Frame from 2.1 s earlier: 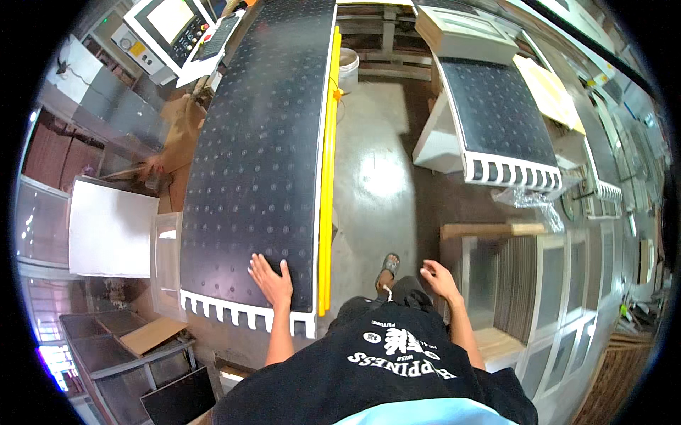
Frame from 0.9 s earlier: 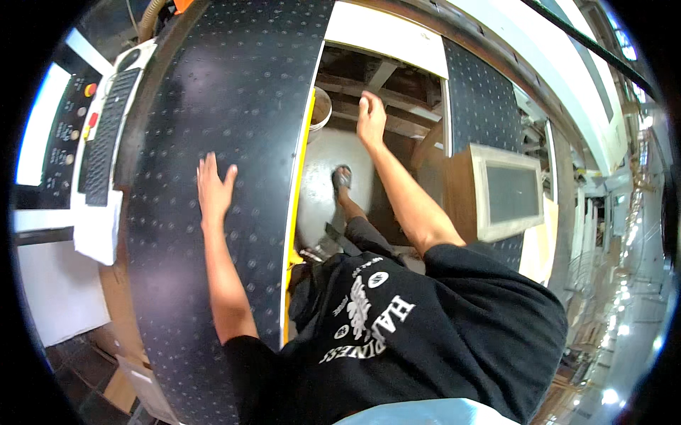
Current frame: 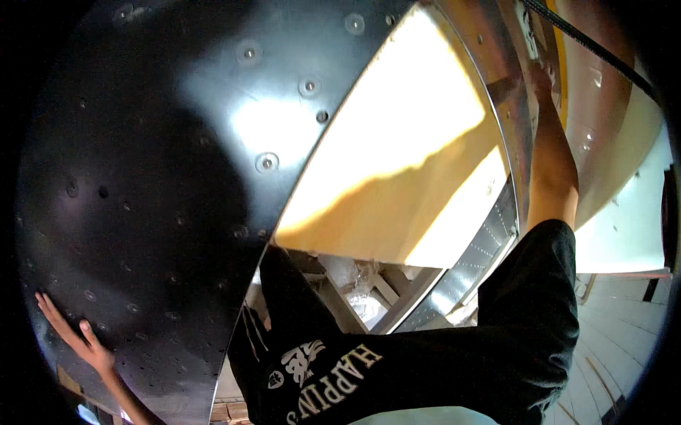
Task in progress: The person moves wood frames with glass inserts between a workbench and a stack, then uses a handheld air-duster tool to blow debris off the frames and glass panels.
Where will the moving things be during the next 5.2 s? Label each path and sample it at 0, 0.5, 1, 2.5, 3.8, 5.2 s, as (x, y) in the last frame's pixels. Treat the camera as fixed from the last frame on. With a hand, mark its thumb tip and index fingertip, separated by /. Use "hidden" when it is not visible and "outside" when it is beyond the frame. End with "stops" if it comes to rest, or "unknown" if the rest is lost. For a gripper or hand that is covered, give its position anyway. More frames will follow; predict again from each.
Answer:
left hand: (85, 322)/(46, 299) (81, 330)/(42, 306) (83, 299)/(48, 275) (82, 317)/(44, 294) unknown
right hand: (529, 65)/(535, 61) (520, 66)/(523, 59) (552, 74)/(560, 71) (522, 66)/(525, 67) outside unknown

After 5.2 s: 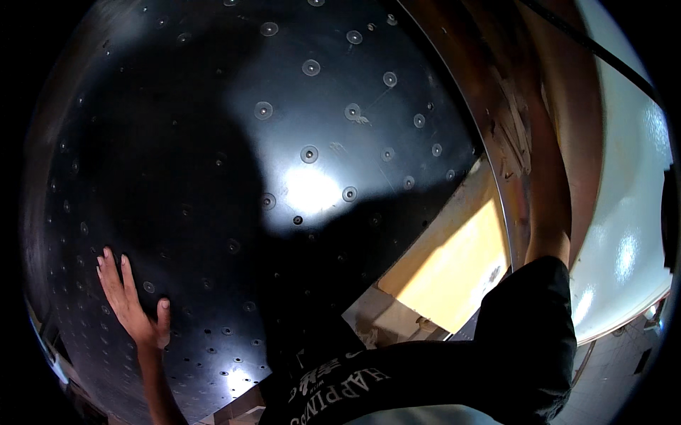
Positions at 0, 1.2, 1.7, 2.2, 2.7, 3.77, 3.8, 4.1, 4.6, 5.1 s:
right hand: (508, 52)/(513, 45) outside outside (498, 86)/(499, 74) outside (514, 128)/(523, 119) (517, 134)/(527, 126) (536, 153)/(543, 149) (536, 148)/(540, 146) (531, 145)/(537, 140)

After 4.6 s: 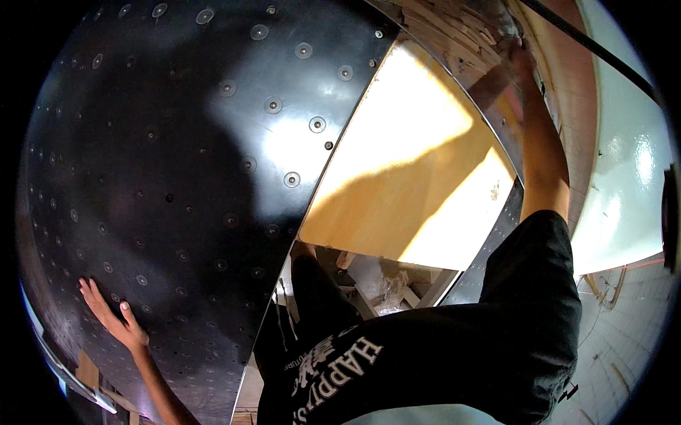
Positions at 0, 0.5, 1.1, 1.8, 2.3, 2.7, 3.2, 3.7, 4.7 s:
bunch of wood offcut strips: (449, 30) (451, 38) (445, 33) (446, 26) outside (427, 8) (393, 79) (355, 163) (376, 198)
left hand: (122, 300)/(89, 280) (121, 301)/(89, 280) (121, 301)/(92, 281) (121, 300)/(90, 282) (121, 298)/(92, 282) (120, 299)/(90, 281) (121, 294)/(91, 279) (144, 305)/(111, 292) (288, 231)/(292, 236)
right hand: (510, 37)/(516, 35) (497, 29)/(504, 23) (541, 108)/(545, 115) (494, 56)/(497, 45) (368, 25)/outside (424, 11)/outside (393, 78)/(413, 44) (339, 164)/(370, 107) (321, 223)/(358, 167)

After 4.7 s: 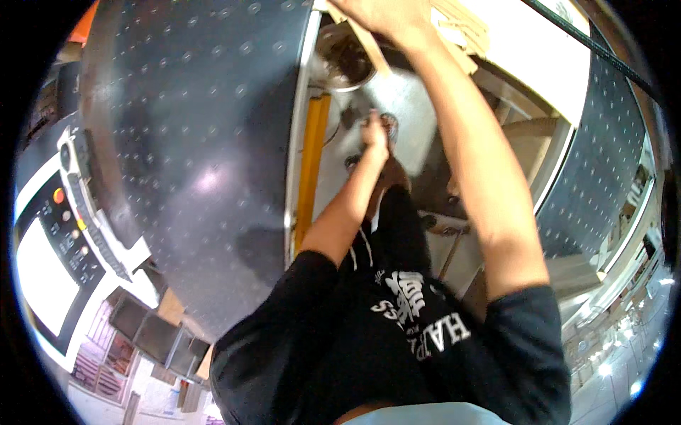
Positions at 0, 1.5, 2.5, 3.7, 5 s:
yellow air-duster gun with hose: (307, 279) (307, 279) (307, 279) (307, 279) (263, 302)
bunch of wood offcut strips: (438, 32) (338, 44) (360, 71) stops
left hand: (371, 110)/(377, 119) (204, 212)/(174, 210) (204, 202)/(175, 201) (266, 302)/(263, 301) (282, 305)/(271, 302)
right hand: outside (343, 75)/(338, 51) (436, 119)/(439, 106) (316, 258)/(309, 251) (249, 348)/(254, 342)

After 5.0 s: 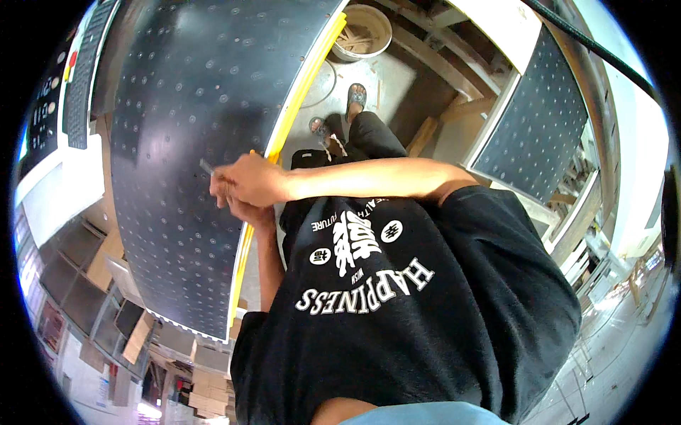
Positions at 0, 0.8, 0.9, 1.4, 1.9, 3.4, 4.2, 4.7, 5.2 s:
yellow air-duster gun with hose: (232, 175) (187, 146) (187, 143) (188, 128) (188, 113) hidden hidden outside outside
single thin wood strip: hidden (381, 90) (377, 89) (389, 100) (389, 22) hidden hidden hidden hidden
left hand: (253, 180)/(241, 176) (183, 116)/(178, 117) (190, 104)/(184, 107) (185, 116)/(181, 116) (202, 96)/(206, 92) unknown
right hand: (215, 189)/(219, 192) (377, 102)/(381, 104) (378, 100)/(382, 101) (381, 98)/(383, 101) (387, 11)/(394, 12) outside outside outside outside

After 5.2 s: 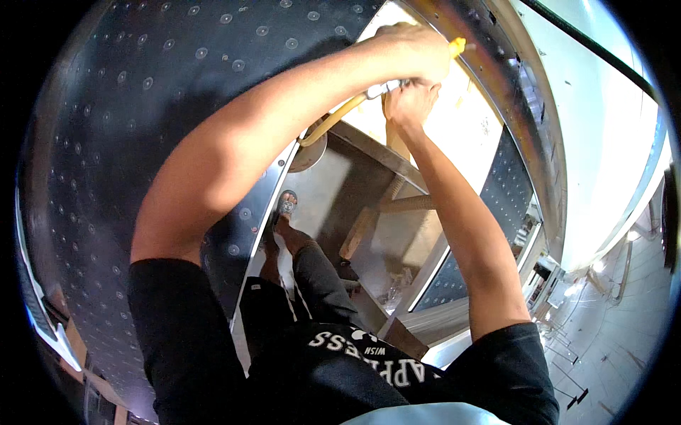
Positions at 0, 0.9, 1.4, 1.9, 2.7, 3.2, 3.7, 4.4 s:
yellow air-duster gun with hose: (452, 50) (276, 19) (238, 75) (272, 271) (227, 335) (234, 312) (320, 217) (251, 189)
left hand: (422, 76)/(417, 69) (291, 51)/(273, 66) (252, 91)/(247, 116) (285, 291)/(265, 281) (242, 346)/(229, 323) (257, 321)/(241, 304) (336, 238)/(311, 223) (286, 188)/(260, 192)
right hand: (392, 82)/(405, 70) (480, 124)/(497, 123) (295, 180)/(303, 153) (274, 148)/(255, 151) (266, 189)/(242, 199) (310, 196)/(313, 187) (488, 141)/(489, 139) (510, 135)/(500, 129)

